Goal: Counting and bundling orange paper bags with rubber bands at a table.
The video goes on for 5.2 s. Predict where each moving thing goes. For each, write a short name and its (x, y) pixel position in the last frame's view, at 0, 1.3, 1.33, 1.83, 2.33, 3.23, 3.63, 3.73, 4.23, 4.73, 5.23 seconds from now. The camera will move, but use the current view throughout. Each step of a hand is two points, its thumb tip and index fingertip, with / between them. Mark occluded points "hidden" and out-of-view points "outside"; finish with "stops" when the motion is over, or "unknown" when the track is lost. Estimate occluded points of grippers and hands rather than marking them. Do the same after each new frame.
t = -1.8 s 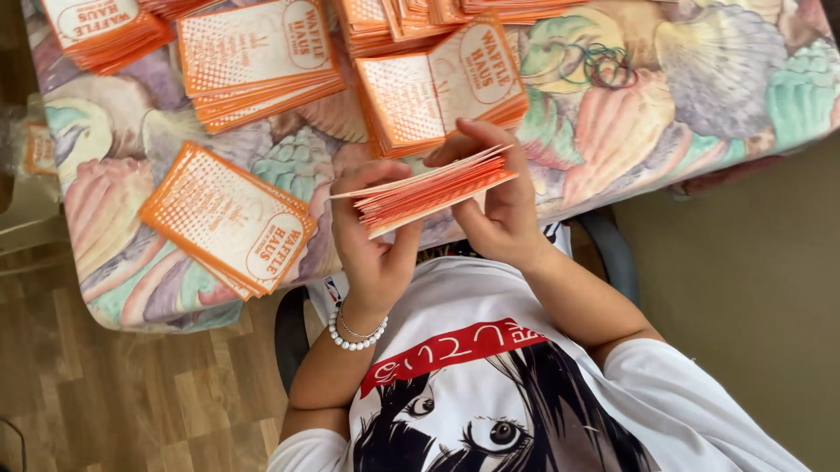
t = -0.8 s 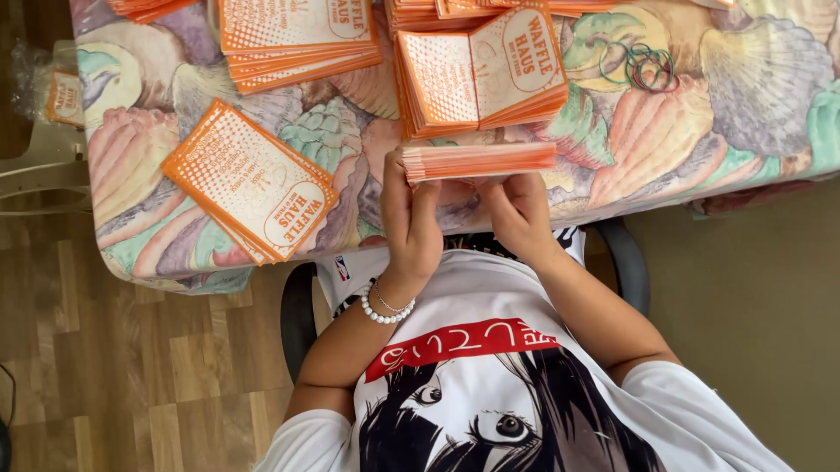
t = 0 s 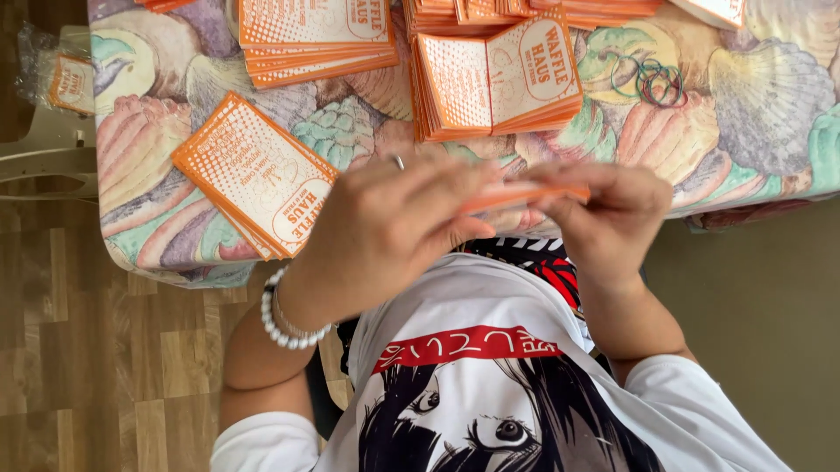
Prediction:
stack of orange paper bags: (514, 197) (498, 135) (496, 133) (441, 94) (482, 29) outside (602, 37) (608, 45) (601, 41) (581, 27) (562, 44)
left hand: (493, 235)/(497, 163) (407, 135)/(418, 132) (401, 127)/(423, 131) (395, 100)/(402, 111) (472, 24)/(418, 15) outside outside (492, 43)/(481, 50) (485, 73)/(470, 86) (486, 50)/(480, 66) (494, 50)/(495, 63)
right hand: (534, 199)/(544, 181) (568, 138)/(550, 131) (566, 135)/(547, 125) (570, 42)/(545, 20) (537, 63)/outside outside (631, 16)/outside (634, 25)/(629, 4) (625, 17)/(623, 4) (606, 1)/outside (596, 6)/outside

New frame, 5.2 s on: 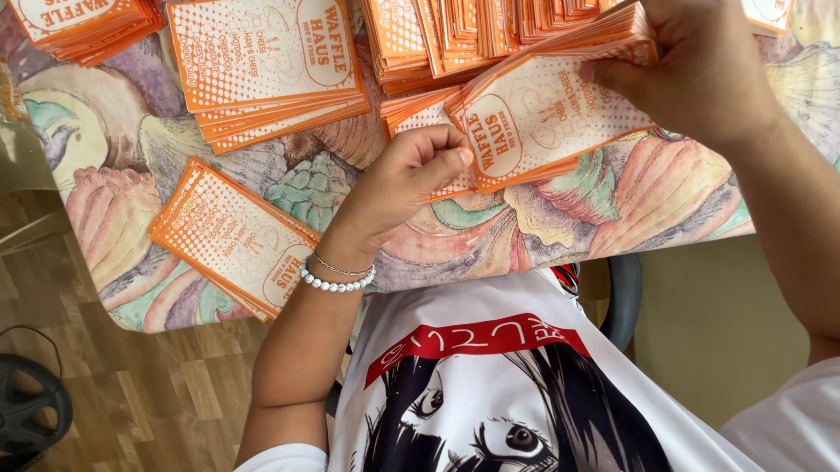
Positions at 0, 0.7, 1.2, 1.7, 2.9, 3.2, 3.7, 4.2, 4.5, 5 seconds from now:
stack of orange paper bags: (554, 108) (550, 125) (553, 115) (559, 125) (547, 139) (545, 147) (536, 161) (525, 166) (508, 169) (492, 166)
banded bundle of orange paper bags: (453, 131) (453, 131) (453, 131) (453, 131) (453, 131) (453, 131) (453, 131) (453, 131) (453, 131) (470, 169)
red rubber band: (470, 155) (487, 156) (486, 164) (486, 164) (481, 157) (468, 165) (478, 184) (480, 185) (481, 182) (491, 178)
left hand: (472, 154)/(473, 167) (482, 154)/(492, 152) (490, 166)/(478, 172) (489, 169)/(478, 178) (488, 180)/(511, 124) (464, 164)/(493, 125) (502, 247)/(493, 113) (506, 244)/(495, 113) (505, 237)/(490, 106) (508, 217)/(507, 112)
right hand: (595, 66)/(601, 43) (622, 92)/(636, 106) (629, 93)/(610, 69) (609, 92)/(615, 82) (619, 129)/(592, 99) (613, 124)/(590, 105) (605, 141)/(590, 126) (579, 147)/(574, 121) (565, 149)/(526, 117) (518, 146)/(519, 87)

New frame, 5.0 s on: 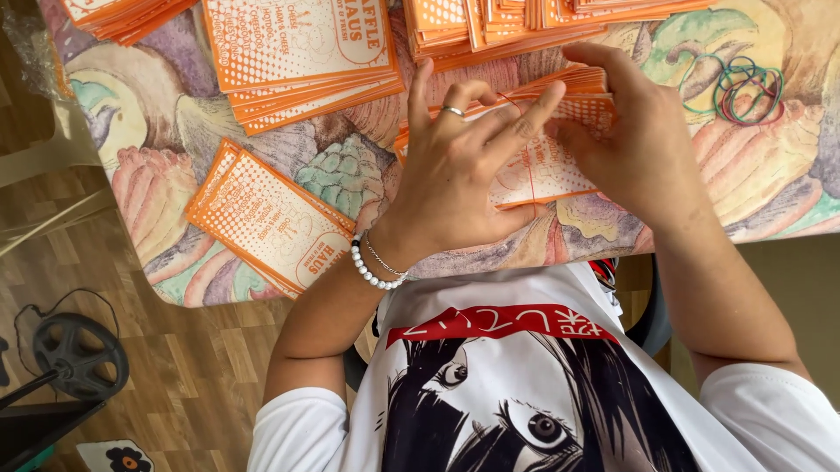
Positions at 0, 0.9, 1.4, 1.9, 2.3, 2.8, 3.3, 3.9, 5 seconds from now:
banded bundle of orange paper bags: (509, 152) (502, 147) (519, 132) (521, 131) (519, 146) (519, 150) (512, 139) (502, 144) (550, 198)
red rubber band: (529, 160) (511, 147) (526, 137) (523, 136) (520, 149) (520, 149) (511, 124) (496, 139) (556, 167)
left hand: (546, 204)/(555, 86) (446, 179)/(366, 116) (460, 152)/(390, 58) (484, 146)/(416, 55) (484, 224)/(527, 69) (473, 214)/(523, 74) (474, 199)/(492, 66) (468, 201)/(464, 75) (465, 203)/(435, 190)
right hand: (562, 125)/(568, 57) (549, 154)/(642, 46) (543, 170)/(635, 53) (555, 160)/(640, 57) (549, 201)/(530, 83) (564, 193)/(526, 84) (526, 155)/(542, 183) (500, 183)/(504, 193) (586, 197)/(662, 79)

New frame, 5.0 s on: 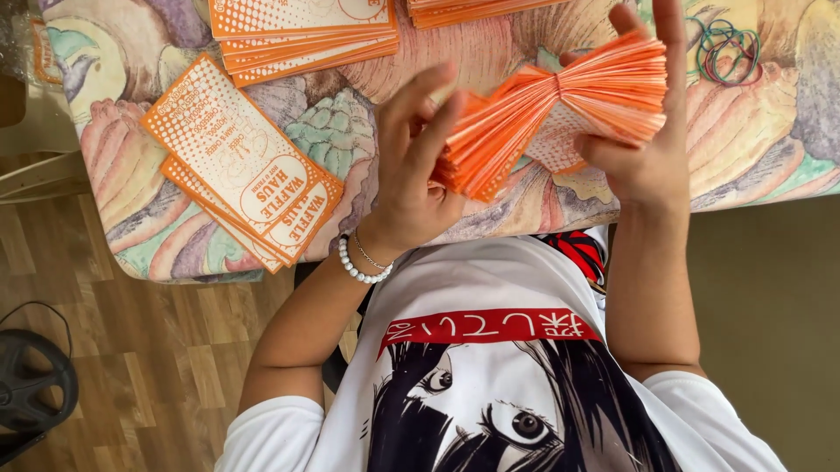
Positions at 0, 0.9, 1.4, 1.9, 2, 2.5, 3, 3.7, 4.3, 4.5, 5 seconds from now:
banded bundle of orange paper bags: (554, 105) (537, 102) (534, 107) (525, 93) (521, 101) (528, 120) (514, 124) (514, 104) (513, 99) (506, 105) (507, 95)
red rubber band: (556, 87) (537, 98) (536, 106) (525, 93) (517, 102) (522, 122) (505, 123) (505, 114) (508, 106) (504, 114) (491, 104)
left hand: (463, 136)/(437, 81) (443, 149)/(439, 88) (501, 165)/(447, 99) (466, 148)/(461, 119) (465, 152)/(463, 103) (473, 156)/(471, 128) (430, 98)/(406, 35) (488, 170)/(509, 16) (470, 161)/(498, 34) (488, 176)/(499, 43) (165, 188)/(99, 184)
right hand: (584, 134)/outside (548, 146)/(557, 153) (537, 121)/(543, 124) (525, 108)/(523, 132) (516, 121)/(516, 140) (573, 165)/(748, 42) (605, 100)/(583, 48) (539, 180)/(517, 15) (556, 154)/(496, 26) (550, 158)/(492, 32) (256, 183)/(284, 121)

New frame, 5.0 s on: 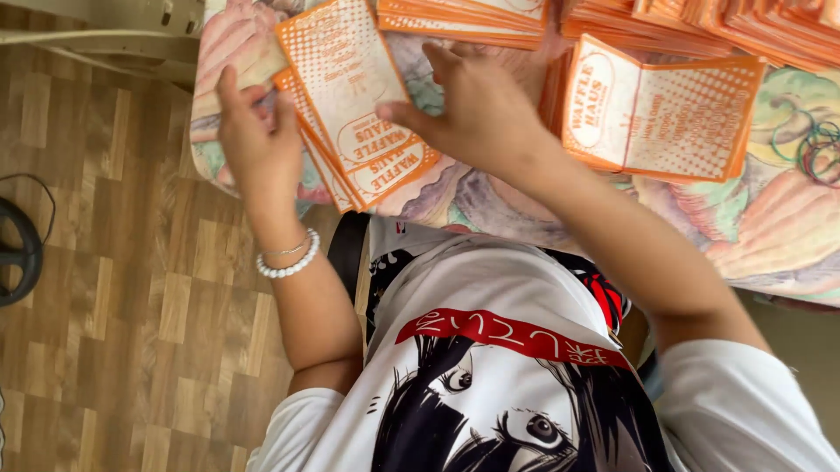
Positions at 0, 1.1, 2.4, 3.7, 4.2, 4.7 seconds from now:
small loose stack of orange paper bags: (354, 100) (374, 110) (331, 112) (351, 121) (364, 147) (358, 131)
left hand: (284, 93)/(225, 66) (321, 71)/(275, 46) (275, 122)/(273, 129) (294, 134)/(290, 106) (266, 126)/(277, 111) (250, 124)/(277, 124)
right hand: (387, 116)/(432, 69) (382, 95)/(408, 36) (404, 97)/(423, 59) (415, 120)/(405, 125) (417, 153)/(423, 150) (426, 126)/(457, 52)

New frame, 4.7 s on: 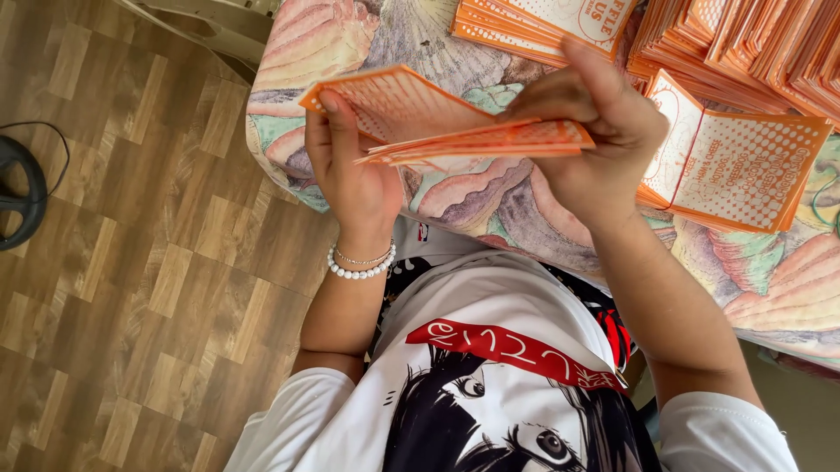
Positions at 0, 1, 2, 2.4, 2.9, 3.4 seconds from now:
small loose stack of orange paper bags: (440, 126) (464, 117) (475, 135) (477, 136) (486, 149) (436, 130)
left hand: (328, 103)/(351, 108) (423, 166)/(430, 110) (430, 177)/(428, 125) (433, 183)/(437, 142) (432, 176)/(437, 144) (420, 148)/(387, 114)
right hand: (511, 130)/(563, 64) (501, 151)/(560, 101) (523, 159)/(523, 182) (506, 150)/(535, 108) (529, 171)/(521, 155) (524, 139)/outside

